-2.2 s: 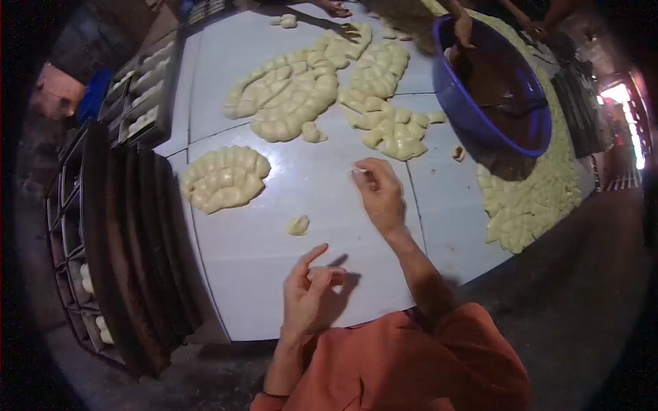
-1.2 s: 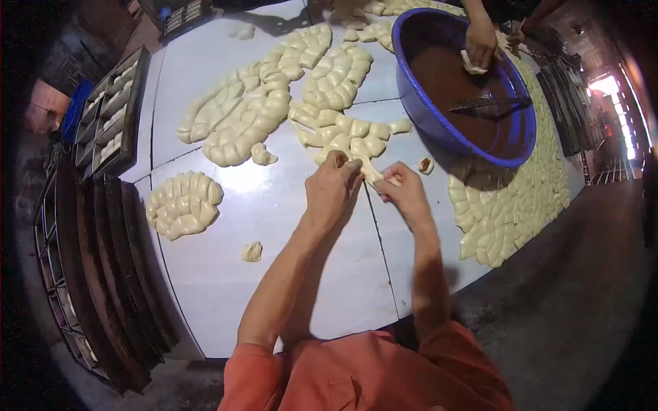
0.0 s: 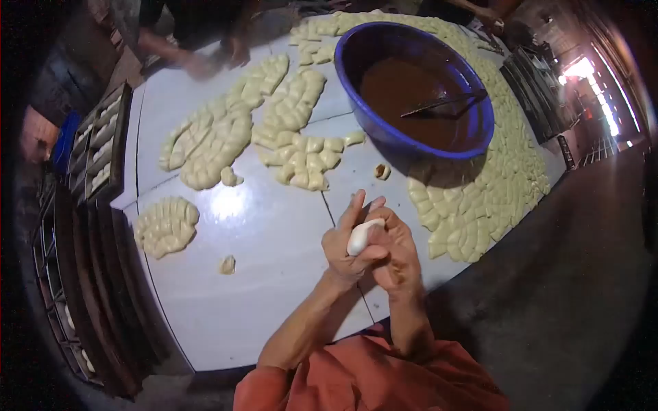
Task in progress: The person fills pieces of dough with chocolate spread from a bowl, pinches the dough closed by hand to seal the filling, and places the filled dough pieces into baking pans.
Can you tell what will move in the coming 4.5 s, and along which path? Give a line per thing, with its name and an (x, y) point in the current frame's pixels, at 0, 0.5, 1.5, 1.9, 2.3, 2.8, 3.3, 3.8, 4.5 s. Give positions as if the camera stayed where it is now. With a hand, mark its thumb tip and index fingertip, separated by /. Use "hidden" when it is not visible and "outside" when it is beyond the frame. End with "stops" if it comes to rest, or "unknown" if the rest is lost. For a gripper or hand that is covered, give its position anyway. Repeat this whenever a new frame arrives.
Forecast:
pale dough piece: (362, 236) (404, 126) (302, 230) (279, 256) (267, 256) (275, 265) (285, 259) hidden hidden
pale dough piece: (316, 182) (316, 182) (316, 182) (316, 182) (316, 182) (316, 182) (316, 182) (330, 203) (339, 221)
left hand: (385, 249)/(354, 186) (342, 221)/(338, 208) (284, 229)/(292, 222) (269, 238)/(277, 230) (265, 259)/(270, 245) (269, 261)/(272, 253) (282, 260)/(278, 245) (306, 193)/(307, 173) (316, 220)/(319, 213)
right hand: (367, 229)/(368, 214) (401, 124)/(404, 122) (305, 238)/(305, 215) (276, 247)/(277, 240) (277, 264)/(268, 248) (267, 252)/(274, 247) (315, 203)/(321, 199) (336, 202)/(342, 200) (325, 222)/(333, 210)

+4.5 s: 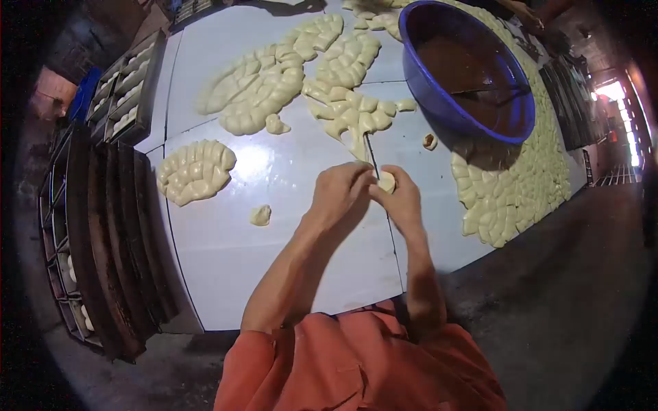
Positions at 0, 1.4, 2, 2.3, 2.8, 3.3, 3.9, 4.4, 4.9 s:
pale dough piece: (387, 183) (418, 193) (451, 119) (460, 91) (330, 163) (307, 191) (317, 180) (305, 194) (325, 202)
left hand: (368, 176)/(370, 170) (447, 201)/(420, 145) (373, 188)/(369, 177) (384, 168)/(386, 163) (300, 161)/(311, 158) (285, 170)/(293, 165) (304, 193)/(311, 172) (299, 186)/(308, 185) (313, 209)/(310, 193)
right hand: (374, 181)/(381, 171) (443, 171)/(423, 166) (443, 102)/(445, 105) (469, 66)/(463, 68) (331, 177)/(331, 142) (294, 185)/(295, 174) (303, 180)/(312, 169) (312, 190)/(310, 180) (339, 176)/(342, 168)

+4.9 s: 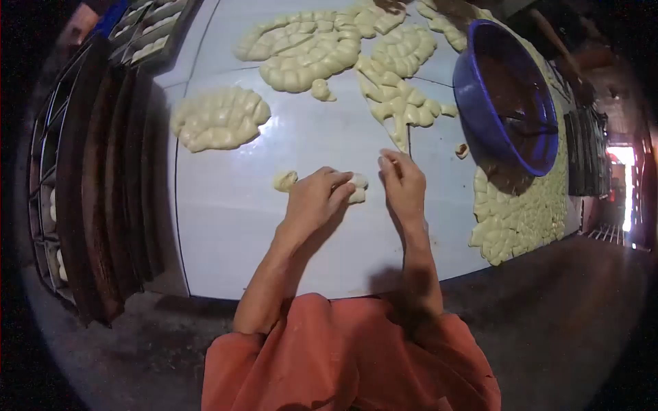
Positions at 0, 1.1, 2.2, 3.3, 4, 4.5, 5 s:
pale dough piece: (400, 134) (467, 191) (523, 151) (491, 152) (430, 163) (439, 168) (420, 177)
left hand: (349, 187)/(346, 170) (401, 123)/(400, 116) (496, 184)/(485, 152) (482, 147)/(486, 148) (432, 148)/(425, 141) (432, 162)/(433, 157) (423, 165)/(417, 161)
right hand: (381, 159)/(384, 153) (471, 181)/(463, 176) (537, 139)/(532, 132) (504, 132)/(497, 125) (429, 157)/(428, 151) (430, 175)/(444, 164) (426, 164)/(424, 161)

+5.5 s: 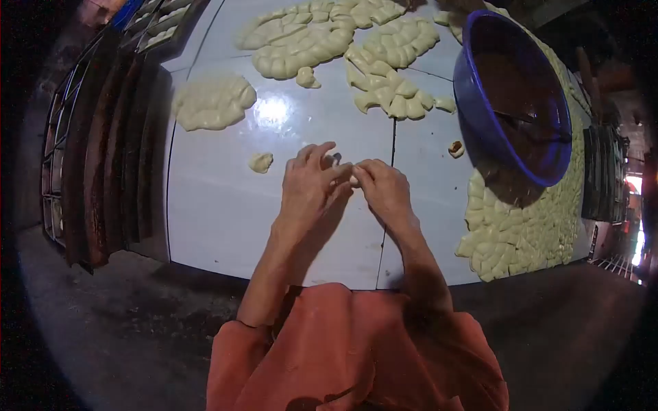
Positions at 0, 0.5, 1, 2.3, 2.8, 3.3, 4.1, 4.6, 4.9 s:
pale dough piece: (425, 100) (420, 101) (450, 174) hidden (491, 146) (392, 145) (385, 152) (372, 165) (356, 155)
left hand: (343, 183)/(347, 159) (385, 130)/(388, 113) (420, 129)/(417, 109) (442, 161)/(438, 151) (473, 138)/(481, 140) (381, 138)/(385, 135) (373, 147)/(381, 141) (365, 157)/(368, 153) (337, 161)/(324, 127)
right hand: (358, 166)/(359, 164) (411, 102)/(423, 107) (455, 170)/(465, 151) (489, 128)/(487, 130) (510, 125)/(501, 120) (386, 159)/(397, 133) (379, 159)/(386, 146) (373, 158)/(379, 153) (363, 154)/(363, 144)

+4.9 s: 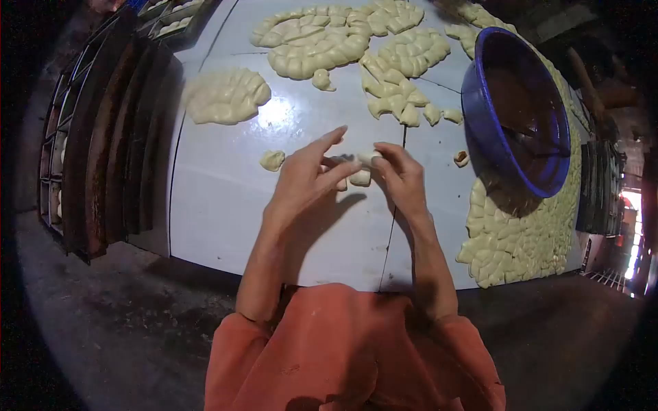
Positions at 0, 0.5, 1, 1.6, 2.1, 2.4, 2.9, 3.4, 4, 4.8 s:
pale dough piece: (367, 159) (356, 176) (357, 172) (358, 167) stops
pale dough piece: (409, 116) (409, 116) (414, 120) (433, 200) (462, 195) (524, 135) (527, 132) (444, 152) (411, 158) (399, 170)
left hand: (354, 163)/(340, 129) (337, 185)/(338, 161) (368, 156)/(363, 131) (425, 200)/(422, 193) (478, 219)/(471, 162) (455, 192)/(453, 172) (453, 184)/(450, 175) (422, 138)/(426, 138) (416, 135)/(416, 133) (396, 158)/(397, 157)
right hand: (377, 158)/(377, 148) (354, 189)/(357, 166) (410, 123)/(415, 118) (430, 201)/(434, 190) (481, 188)/(475, 177) (541, 125)/(537, 121) (527, 117)/(523, 117) (450, 163)/(459, 138) (412, 168)/(414, 152) (402, 167)/(407, 156)

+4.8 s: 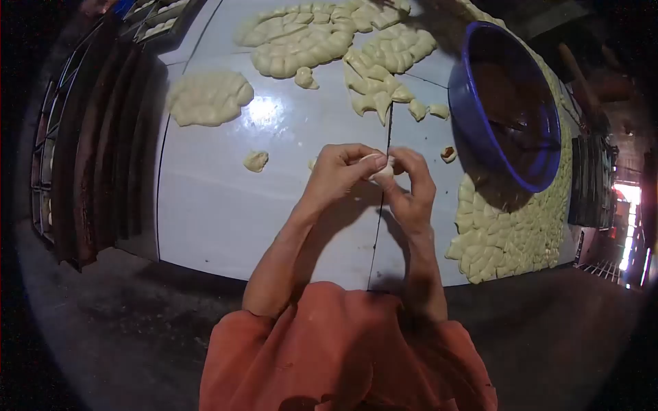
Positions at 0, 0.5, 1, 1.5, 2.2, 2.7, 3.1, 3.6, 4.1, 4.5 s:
pale dough piece: (381, 167) (361, 180) (368, 176) stops
pale dough piece: (417, 109) (417, 109) (419, 108) (414, 184) (494, 162) (487, 123) (487, 146) (423, 150) (413, 157) (422, 156)
left hand: (379, 155)/(380, 155) (353, 188)/(358, 151) (366, 189)/(371, 146) (409, 184)/(406, 175) (469, 202)/(458, 149) (441, 180)/(440, 168) (470, 145)/(479, 149) (414, 142)/(413, 137) (415, 132)/(411, 130) (416, 145)/(418, 142)
right hand: (385, 164)/(390, 153) (373, 173)/(371, 170) (415, 107)/(423, 103) (414, 186)/(413, 173) (512, 152)/(509, 146) (484, 122)/(481, 125) (505, 126)/(498, 123) (416, 158)/(429, 141) (413, 164)/(416, 144) (437, 145)/(434, 141)

